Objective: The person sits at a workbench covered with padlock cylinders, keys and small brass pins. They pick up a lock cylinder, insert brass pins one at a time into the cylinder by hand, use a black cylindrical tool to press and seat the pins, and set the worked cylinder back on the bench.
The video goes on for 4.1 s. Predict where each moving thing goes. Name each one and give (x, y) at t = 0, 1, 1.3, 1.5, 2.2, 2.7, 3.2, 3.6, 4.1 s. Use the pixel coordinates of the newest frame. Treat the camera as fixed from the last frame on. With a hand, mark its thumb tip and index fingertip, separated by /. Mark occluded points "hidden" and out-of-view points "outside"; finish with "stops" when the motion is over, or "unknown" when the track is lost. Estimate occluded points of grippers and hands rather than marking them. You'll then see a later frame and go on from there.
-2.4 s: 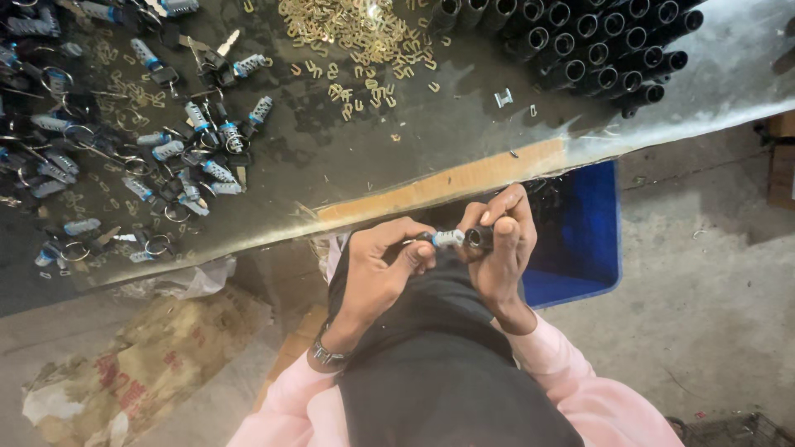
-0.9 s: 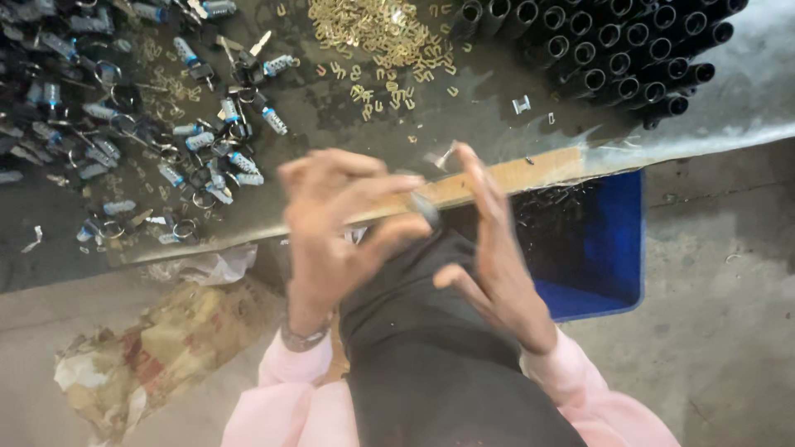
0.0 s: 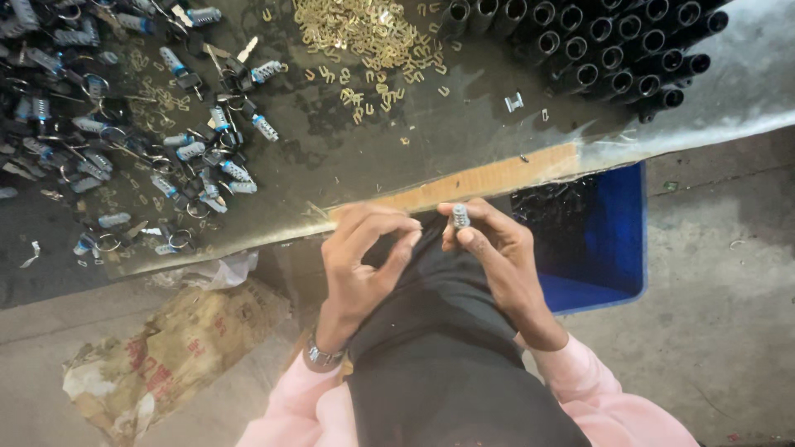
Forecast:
silver and blue lock cylinder with key: (461, 217) (463, 226) (462, 255) (441, 251) (442, 221) (455, 239) (470, 249) (476, 248) hidden
black tube housing: (665, 101) (665, 101) (665, 101) (665, 101) (600, 220) (491, 243) (497, 249) (488, 245) hidden
left hand: (413, 233)/(411, 226) (449, 228)/(448, 210) (455, 260)/(457, 238) (443, 258)/(446, 242) (424, 239)/(448, 206) (442, 247)/(441, 239) (449, 252)/(450, 243) (463, 264)/(472, 247) (276, 152)/(274, 127)
right hand: (461, 234)/(448, 213) (466, 242)/(472, 231) (477, 274)/(483, 249) (629, 145)/(652, 147) (638, 230)/(614, 214) (519, 233)/(496, 230) (514, 223)/(500, 236) (488, 225)/(488, 248) (572, 227)/(567, 211)

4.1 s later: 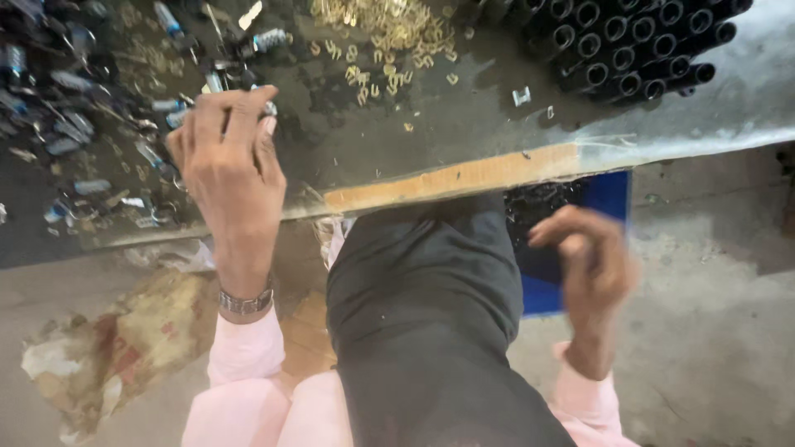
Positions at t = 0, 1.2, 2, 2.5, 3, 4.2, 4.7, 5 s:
silver and blue lock cylinder with key: (267, 109) (446, 228) (473, 221) (467, 220) (465, 222) (464, 236) (413, 245) (411, 200)
left hand: (269, 128)/(270, 101) (349, 144)/(371, 102) (409, 217)/(411, 208) (430, 216)/(429, 205) (439, 221)/(437, 208) (453, 239)/(456, 211) (421, 246)/(415, 225) (416, 209)/(423, 189)
right hand: (568, 228)/(564, 212) (443, 238)/(431, 222) (457, 239)/(477, 218) (460, 243)/(473, 222) (463, 241)/(472, 223) (464, 250)/(472, 240) (632, 113)/(670, 103) (619, 100)/(659, 83)

